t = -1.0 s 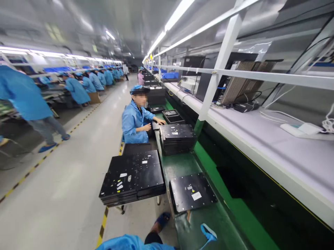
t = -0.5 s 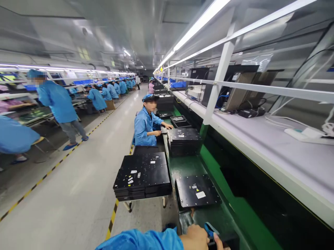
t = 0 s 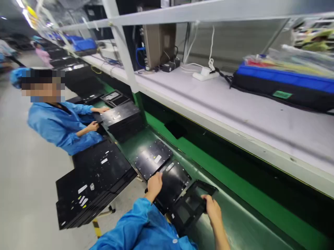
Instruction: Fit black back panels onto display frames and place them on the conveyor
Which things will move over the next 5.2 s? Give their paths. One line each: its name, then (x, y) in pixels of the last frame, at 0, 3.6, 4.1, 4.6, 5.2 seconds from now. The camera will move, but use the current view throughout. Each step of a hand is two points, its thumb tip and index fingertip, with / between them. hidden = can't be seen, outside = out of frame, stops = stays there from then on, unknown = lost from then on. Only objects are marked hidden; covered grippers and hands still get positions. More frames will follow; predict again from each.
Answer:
black cover plate with several stickers: (171, 185) hidden (151, 162) stops
black frame tray with cutouts: (192, 206) (209, 210) stops
glossy black display panel: hidden (217, 240) (209, 232) (208, 214) (218, 215)

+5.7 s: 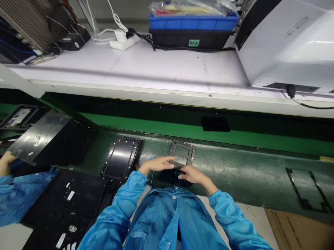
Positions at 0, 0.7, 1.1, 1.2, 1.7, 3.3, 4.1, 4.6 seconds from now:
black cover plate with several stickers: (122, 158) (122, 158) (122, 158) (122, 158) (122, 158) (122, 158) (125, 156) (141, 167)
black frame tray with cutouts: (180, 158) (180, 158) (180, 158) (180, 158) (181, 165) (176, 154) (179, 168) (179, 168)
glossy black display panel: (172, 174) (181, 163) (180, 163) (180, 163) (180, 165) (176, 156) (179, 167) (179, 167)
left hand: (172, 168)/(175, 163) (168, 165)/(166, 166) (168, 169)/(165, 167) (167, 170)/(165, 168) (169, 175)/(165, 173) (174, 148)/(170, 145) (134, 168)/(125, 158) (136, 170)/(134, 167)
right hand: (180, 178)/(182, 179) (184, 159)/(186, 160) (183, 160)/(186, 160) (183, 161)/(188, 160) (186, 181)/(192, 177) unknown

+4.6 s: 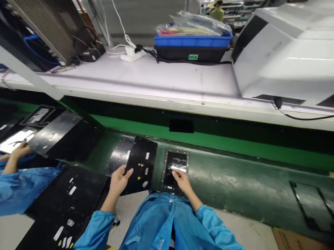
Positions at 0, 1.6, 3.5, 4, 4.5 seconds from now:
black cover plate with several stickers: (139, 165) (179, 165) stops
left hand: (134, 168)/(132, 165) (149, 159)/(147, 163) (138, 149)/(143, 147) (153, 154)/(153, 158) (120, 150)/(111, 150)
right hand: (174, 171)/(173, 170) (152, 169)/(153, 167) (147, 173)/(146, 176) unknown

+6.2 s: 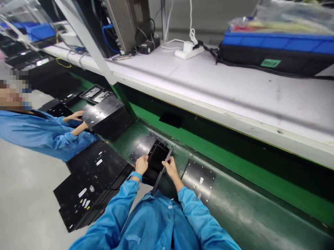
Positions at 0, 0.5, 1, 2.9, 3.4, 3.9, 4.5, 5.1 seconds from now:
black cover plate with white label and yellow dot: (155, 161) (149, 154) stops
black frame tray with cutouts: (163, 172) (194, 184) stops
glossy black display panel: hidden hidden hidden (194, 192) (203, 211) (209, 201) (195, 186) (194, 185)
left hand: (148, 155)/(150, 158) (140, 144)/(141, 146) (136, 157)/(137, 156) (190, 187)/(189, 189) unknown
right hand: (164, 160)/(167, 159) (210, 174)/(207, 177) (182, 131)/(185, 128) (219, 213)/(209, 215) (215, 201)/(193, 195) (229, 201)/(226, 198) (202, 177)/(203, 178) (208, 185)/(214, 183)

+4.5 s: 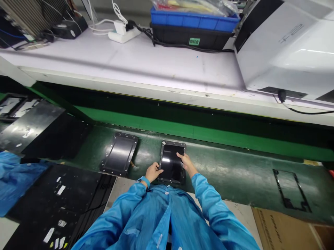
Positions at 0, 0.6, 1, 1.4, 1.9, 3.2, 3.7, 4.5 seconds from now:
black cover plate with white label and yellow dot: (120, 153) (120, 153) (120, 153) (120, 153) (120, 153) (121, 151) (152, 161) (172, 165)
left hand: (161, 171)/(158, 168) (161, 170)/(158, 173) (162, 174)/(158, 173) (164, 176)/(158, 171) (165, 158)/(161, 151) (125, 166)/(121, 159) (136, 168)/(135, 167) (159, 169)/(159, 169)
right hand: (175, 153)/(177, 153) (181, 157)/(186, 154) (179, 179)/(183, 178) (180, 180)/(184, 182) (183, 162)/(188, 156) unknown

